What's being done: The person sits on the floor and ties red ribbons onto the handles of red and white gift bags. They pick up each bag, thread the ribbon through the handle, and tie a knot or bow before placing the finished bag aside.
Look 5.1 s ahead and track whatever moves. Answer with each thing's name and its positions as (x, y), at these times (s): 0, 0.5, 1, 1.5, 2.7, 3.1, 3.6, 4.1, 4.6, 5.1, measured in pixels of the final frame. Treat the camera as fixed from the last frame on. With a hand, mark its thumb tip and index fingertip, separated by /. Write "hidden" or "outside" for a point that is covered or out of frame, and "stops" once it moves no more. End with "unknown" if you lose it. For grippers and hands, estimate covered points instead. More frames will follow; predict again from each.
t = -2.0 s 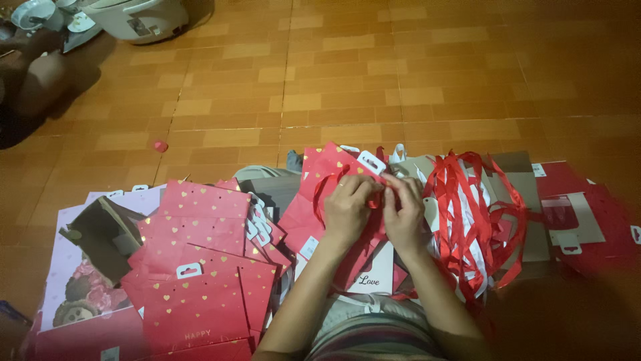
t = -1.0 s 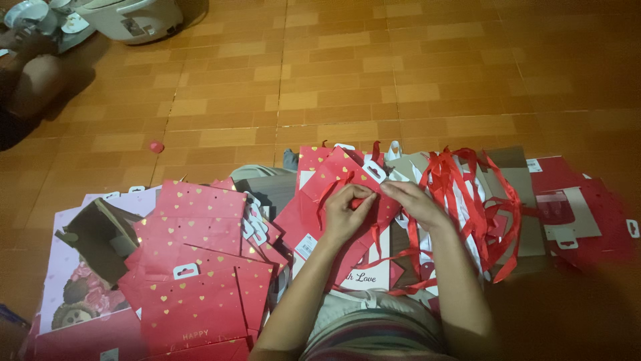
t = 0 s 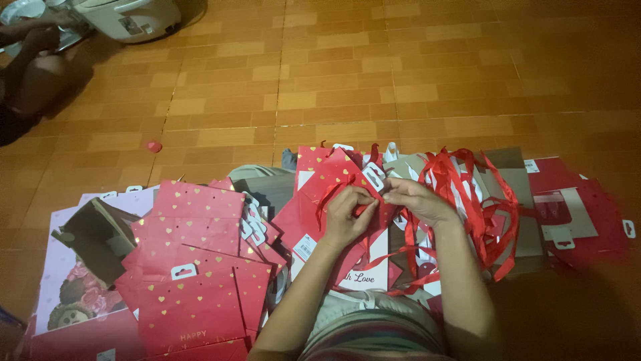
red ribbon handles: (324, 200) (325, 201) (326, 199) (326, 199) (355, 207) (355, 208) (354, 209) (353, 208) (353, 201) (346, 197)
left hand: (376, 202)/(368, 203) (376, 206)/(369, 205) (376, 206)/(368, 205) (374, 202)/(366, 203) (349, 180)/(347, 176) (346, 180)/(344, 176) (349, 182)/(346, 173) (347, 181)/(345, 176) (335, 178)/(334, 176) (323, 177)/(324, 176)
right hand: (386, 198)/(374, 192) (385, 200)/(377, 197) (386, 198)/(377, 195) (385, 194)/(381, 192) (368, 184)/(361, 178) (364, 187)/(358, 175) (359, 182)/(356, 176) (359, 182)/(355, 180) (364, 181)/(359, 174) (367, 182)/(361, 177)

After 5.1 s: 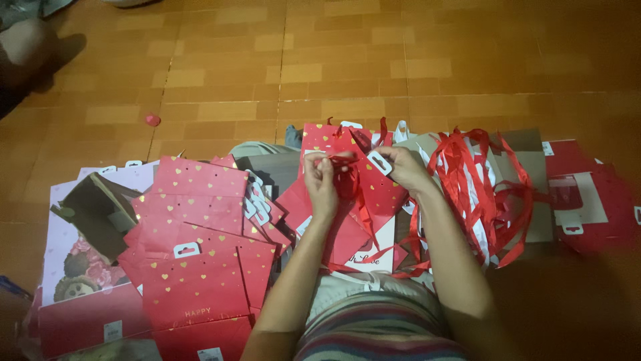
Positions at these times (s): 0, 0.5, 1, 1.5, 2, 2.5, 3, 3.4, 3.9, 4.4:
red Valentine's gift bag with gold hearts: (343, 193) (343, 193) (342, 192) (341, 192) (341, 191) (344, 191) (343, 191) (343, 192) (345, 192) (356, 159)
red ribbon handles: (351, 180) (357, 193) (359, 195) (318, 175) (317, 174) (317, 173) (317, 172) (318, 172) (320, 177) (323, 171)
left hand: (327, 159)/(328, 158) (347, 159)/(348, 154) (358, 164)/(356, 158) (360, 166)/(356, 165) (363, 167)/(355, 170) (362, 165)/(355, 168) (358, 164)/(354, 170) (361, 165)/(354, 170) (374, 178)/(361, 187) (339, 173)/(330, 190)
right hand: (372, 165)/(366, 159) (372, 159)/(366, 154) (374, 154)/(369, 150) (372, 157)/(368, 153) (373, 162)/(365, 150) (369, 155)/(365, 151) (370, 156)/(365, 153) (370, 157)/(366, 153) (382, 137)/(370, 145) (415, 153)/(408, 146)

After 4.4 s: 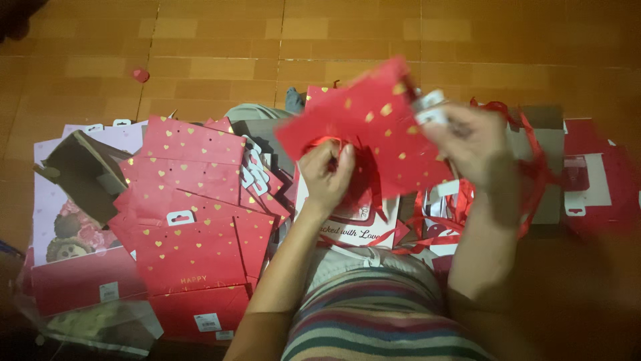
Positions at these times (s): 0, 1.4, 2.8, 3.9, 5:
red Valentine's gift bag with gold hearts: (366, 132) (337, 140) (338, 142) stops
red ribbon handles: (329, 144) (365, 170) (367, 169) (342, 141) (348, 138)
left hand: (346, 147)/(335, 166) (384, 150)/(376, 152) (344, 162)/(368, 163) (379, 142)/(380, 136) (387, 140)/(387, 131)
right hand: (431, 128)/(423, 120) (413, 144)/(405, 130) (394, 157)/(392, 129) (427, 146)/(409, 127) (403, 134)/(401, 131)

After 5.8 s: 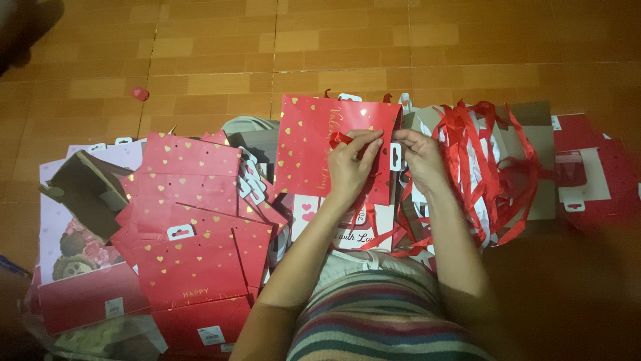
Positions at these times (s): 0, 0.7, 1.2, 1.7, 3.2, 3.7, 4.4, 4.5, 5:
red ribbon handles: (340, 139) (337, 140) (338, 139) (342, 137) (346, 145) (344, 144) (344, 146) (344, 146) (349, 151)
left hand: (379, 140)/(379, 131) (373, 139)/(372, 137) (373, 139)/(371, 136) (373, 139)/(374, 132) (378, 167)/(368, 164) (375, 168)/(366, 165) (371, 172)/(361, 172) (371, 172)/(361, 173) (362, 160)/(354, 163)
right hand: (399, 154)/(388, 137) (390, 141)/(385, 136) (388, 144)/(383, 137) (389, 139)/(386, 137) (387, 164)/(385, 153) (385, 168)/(384, 159) (382, 170)/(383, 163) (379, 170)/(382, 161) (377, 165)/(378, 154)

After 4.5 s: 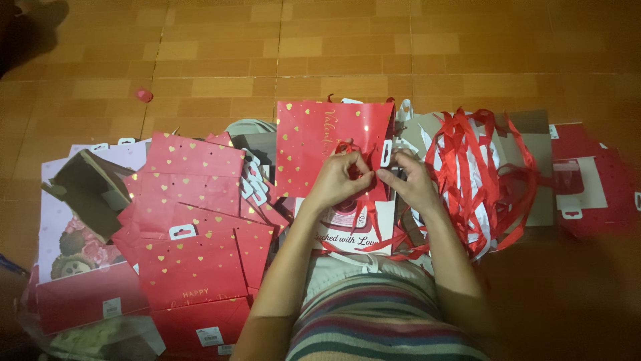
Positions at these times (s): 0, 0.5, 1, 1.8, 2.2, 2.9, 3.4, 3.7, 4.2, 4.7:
red Valentine's gift bag with gold hearts: (334, 149) (332, 151) (419, 104) (389, 106) (360, 115) (290, 127) (211, 146) (187, 155) (157, 198) (165, 218)
red ribbon handles: (349, 148) (353, 154) (340, 155) (355, 186) (317, 191) stops
left hand: (372, 175)/(362, 176) (363, 164)/(356, 166) (351, 164)/(347, 163) (354, 182)/(347, 175) (287, 159)/(257, 136) (234, 182)/(209, 162) (191, 197)/(120, 210) (183, 200)/(107, 233) (231, 204)/(183, 202) (240, 198)/(201, 191)
right hand: (379, 174)/(383, 165) (378, 169)/(380, 158) (456, 158)/(463, 141) (427, 159)/(434, 137) (413, 159)/(409, 146) (347, 162)/(357, 126) (285, 152)/(283, 126) (260, 155)/(255, 137) (208, 150)/(199, 122) (198, 166)/(182, 143)

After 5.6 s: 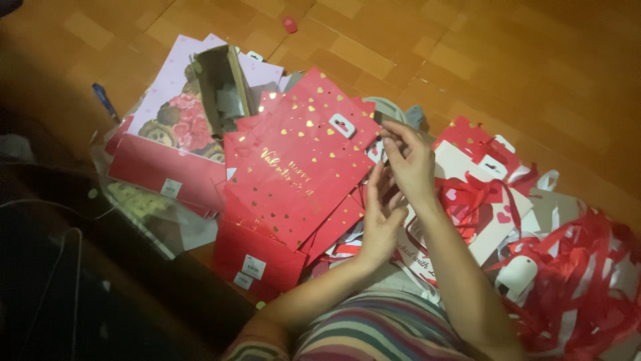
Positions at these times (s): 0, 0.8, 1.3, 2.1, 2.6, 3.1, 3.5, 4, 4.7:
red ribbon handles: (466, 202) (466, 202) (466, 202) (466, 202) (466, 202) (466, 202) (466, 202) (466, 202) (427, 204)
white 'Packed with Love' gift bag: (456, 216) (456, 216) (456, 216) (456, 216) (456, 216) (456, 216) (459, 234) (463, 234) (474, 217)
left hand: (404, 213)/(381, 163) (464, 221)/(460, 165) (499, 220)/(518, 179) (528, 214)/(547, 190) (521, 212)/(543, 189) (521, 213)/(533, 199) (522, 212)/(524, 203) (528, 200)/(528, 198) (572, 213)/(593, 195)
right hand: (387, 140)/(388, 123) (472, 161)/(468, 145) (521, 182)/(519, 166) (543, 205)/(558, 187) (529, 207)/(545, 196) (528, 214)/(536, 201) (531, 218)/(537, 203) (533, 215)/(541, 204) (550, 214)/(573, 204)

